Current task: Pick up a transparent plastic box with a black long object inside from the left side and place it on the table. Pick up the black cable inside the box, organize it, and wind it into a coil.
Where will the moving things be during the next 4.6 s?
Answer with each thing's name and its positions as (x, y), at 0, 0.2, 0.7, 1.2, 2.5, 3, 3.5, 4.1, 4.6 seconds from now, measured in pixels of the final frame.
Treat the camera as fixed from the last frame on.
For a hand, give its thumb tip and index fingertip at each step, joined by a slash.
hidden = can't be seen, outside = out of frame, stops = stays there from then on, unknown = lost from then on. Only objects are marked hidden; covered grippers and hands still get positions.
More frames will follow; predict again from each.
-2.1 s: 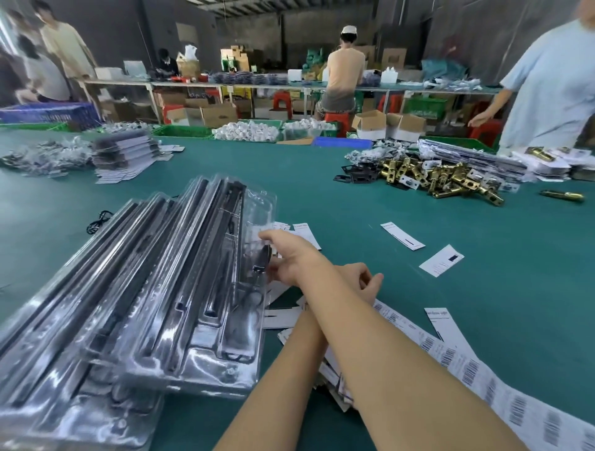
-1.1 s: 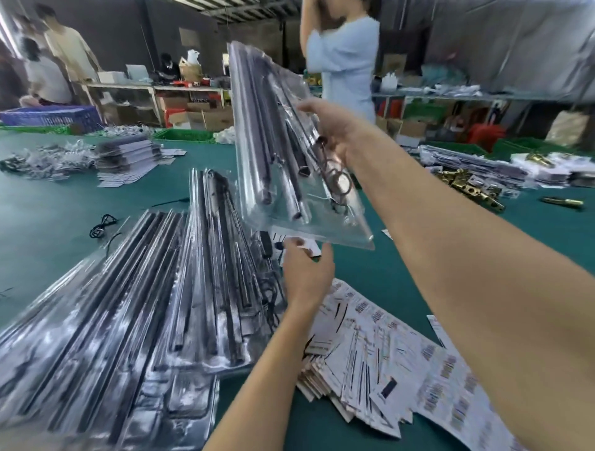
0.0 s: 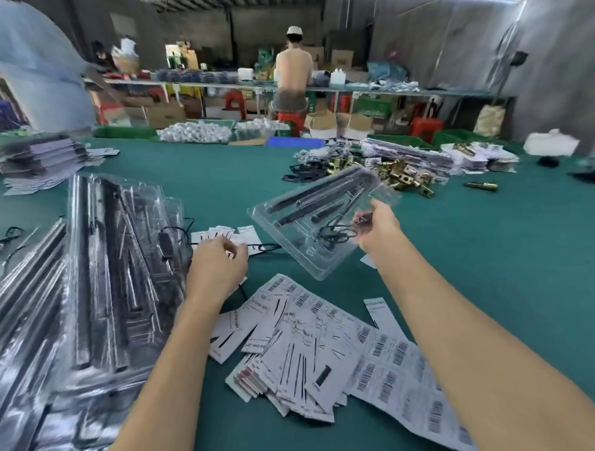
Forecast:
clear plastic box with black bars: (323, 217) (335, 190) (348, 129) (373, 206) (345, 213) (324, 200) (434, 134) (400, 234) (394, 231)
black USB cable: (335, 234) (338, 210) (299, 201) (369, 239) (293, 233) (378, 225) (350, 251) (334, 271) (334, 276)
left hand: (242, 242)/(235, 250) (242, 253)/(233, 248) (199, 267)/(190, 251) (251, 220)/(252, 235) (263, 212)/(269, 219) (259, 188)/(270, 195) (321, 229)/(321, 242) (336, 251)/(327, 244) (297, 242)/(300, 245)
right hand: (363, 203)/(360, 209) (375, 189)/(376, 192) (382, 110)/(381, 111) (398, 171)/(405, 183) (414, 220)/(409, 224) (369, 226)/(369, 206) (428, 182)/(419, 189) (378, 236)/(381, 253) (332, 280)/(336, 266)

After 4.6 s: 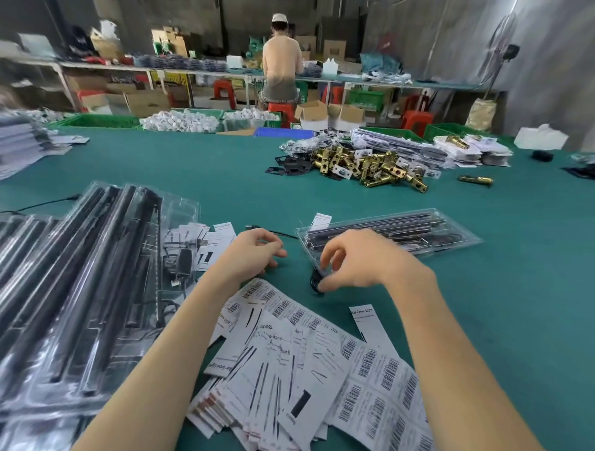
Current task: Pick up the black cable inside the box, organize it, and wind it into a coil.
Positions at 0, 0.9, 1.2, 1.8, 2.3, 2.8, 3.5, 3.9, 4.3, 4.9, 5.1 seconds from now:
black USB cable: (317, 280) (290, 252) (289, 252) (306, 239) (302, 217) (307, 218) (322, 224) (324, 222) (299, 204) (292, 209) (279, 209)
left hand: (277, 241)/(281, 244) (284, 239)/(278, 240) (290, 250)/(283, 238) (305, 239)/(311, 219) (304, 213)/(305, 205) (311, 217)/(300, 208) (325, 217)/(331, 211) (333, 222)/(335, 217) (306, 206)/(302, 203) (298, 203)/(295, 209) (280, 199)/(271, 204)
right hand: (315, 285)/(319, 269) (301, 254)/(298, 261) (298, 250)/(294, 257) (318, 230)/(312, 218) (341, 200)/(343, 211) (340, 235)/(332, 235) (321, 198)/(326, 196) (321, 191)/(329, 195) (299, 274)/(304, 266) (319, 260)/(326, 267) (326, 230)/(331, 236)

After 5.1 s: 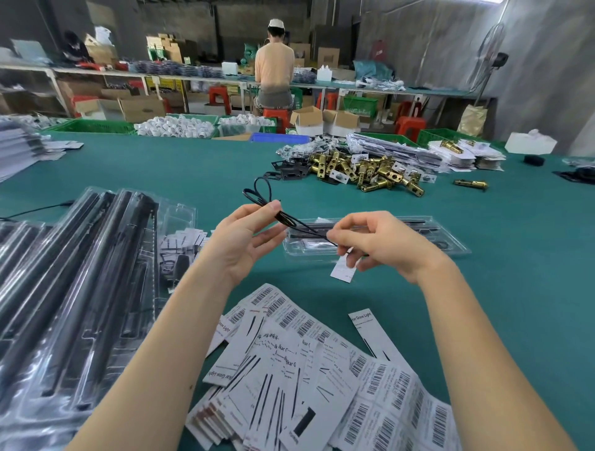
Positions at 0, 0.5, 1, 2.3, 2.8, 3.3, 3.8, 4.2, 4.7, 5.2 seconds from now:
black USB cable: (279, 214) (310, 219) (307, 220) (336, 215) (330, 208) (313, 220) (319, 214) (328, 207) (348, 262) (341, 276)
left hand: (280, 204)/(270, 209) (313, 221)/(315, 221) (310, 222)/(306, 221) (316, 228)/(327, 228) (322, 214)/(327, 229) (315, 214)/(315, 218) (307, 222)/(306, 223) (330, 245)/(333, 247) (335, 257)/(343, 258) (346, 260)/(355, 255)
right hand: (326, 235)/(331, 240) (320, 210)/(323, 200) (325, 208)/(327, 200) (343, 206)/(342, 206) (337, 202)/(340, 202) (319, 215)/(323, 208) (335, 217)/(337, 209) (337, 211)/(343, 209) (359, 262)/(363, 254) (356, 275)/(360, 263)

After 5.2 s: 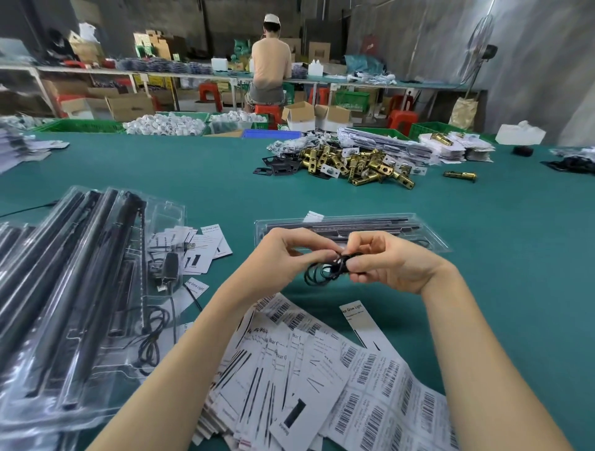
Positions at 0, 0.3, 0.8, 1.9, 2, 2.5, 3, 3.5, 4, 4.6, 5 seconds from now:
black USB cable: (330, 269) (320, 221) (342, 246) (314, 243) (318, 246) (313, 266) (309, 270) (307, 264) (308, 258) (301, 259) (303, 265)
left hand: (335, 253)/(343, 247) (324, 255)/(332, 246) (331, 263)/(337, 259) (304, 242)/(312, 240) (314, 241)/(313, 243) (318, 269)/(324, 256) (311, 275)/(315, 262) (306, 269)/(311, 257) (305, 262)/(311, 249) (294, 257)/(299, 246) (295, 252)/(301, 249)
right hand: (345, 267)/(348, 255) (339, 224)/(342, 218) (348, 241)/(345, 237) (323, 245)/(321, 235) (322, 249)/(323, 237) (324, 272)/(319, 257) (332, 259)/(330, 255) (334, 251)/(328, 251) (337, 246)/(333, 250) (337, 247)/(336, 253) (336, 255)/(333, 259)

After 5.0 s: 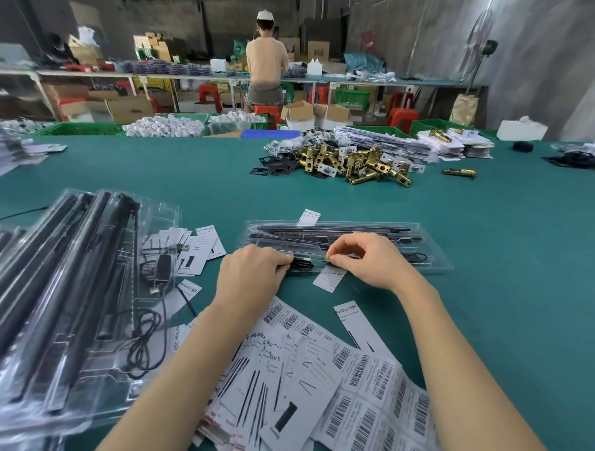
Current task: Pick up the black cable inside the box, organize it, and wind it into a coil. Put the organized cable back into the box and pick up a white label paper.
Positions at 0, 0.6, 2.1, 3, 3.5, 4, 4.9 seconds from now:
black USB cable: (297, 265) (304, 265) (278, 259) stops
white label paper: (330, 278) (330, 278) (330, 278) (317, 283) (299, 290) (284, 231) (284, 233)
left hand: (288, 252)/(295, 249) (301, 272)/(299, 265) (259, 258)/(250, 253) (264, 261)/(252, 252) (265, 259)/(252, 252) (266, 262)/(254, 251) (242, 267)/(242, 259)
right hand: (330, 255)/(328, 259) (329, 257)/(327, 259) (333, 256)/(324, 257) (322, 291)/(312, 287) (310, 279)/(308, 269) (310, 203)/(313, 206) (303, 244)/(296, 236)

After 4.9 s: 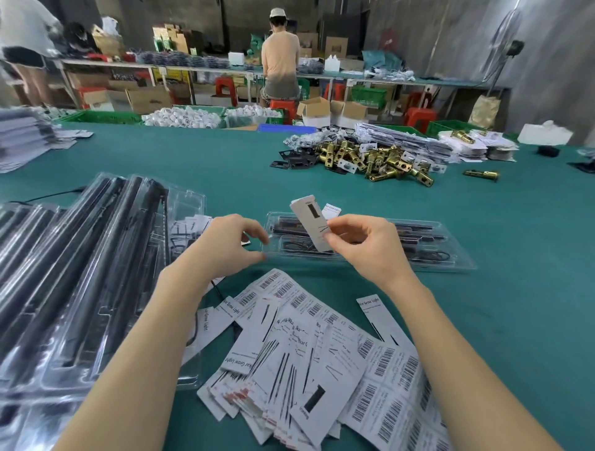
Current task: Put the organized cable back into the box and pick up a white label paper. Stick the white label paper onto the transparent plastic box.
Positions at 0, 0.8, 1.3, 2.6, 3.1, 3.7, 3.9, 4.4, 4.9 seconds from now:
white label paper: (312, 223) (295, 253) (300, 245) (305, 244) (306, 244) (306, 239) (305, 239) (305, 238) (310, 242)
left hand: (267, 255)/(267, 248) (265, 234)/(268, 237) (266, 235)/(271, 238) (289, 225)/(277, 240) (295, 227)/(281, 246) (291, 220)/(288, 245) (290, 219)/(286, 246) (285, 216)/(287, 246) (258, 230)/(254, 241)
right hand: (329, 236)/(323, 227) (327, 258)/(326, 260) (325, 255)/(325, 256) (318, 251)/(320, 248) (314, 255)/(322, 250) (323, 255)/(321, 242) (324, 256)/(319, 245) (318, 256)/(319, 242) (312, 260)/(323, 245)

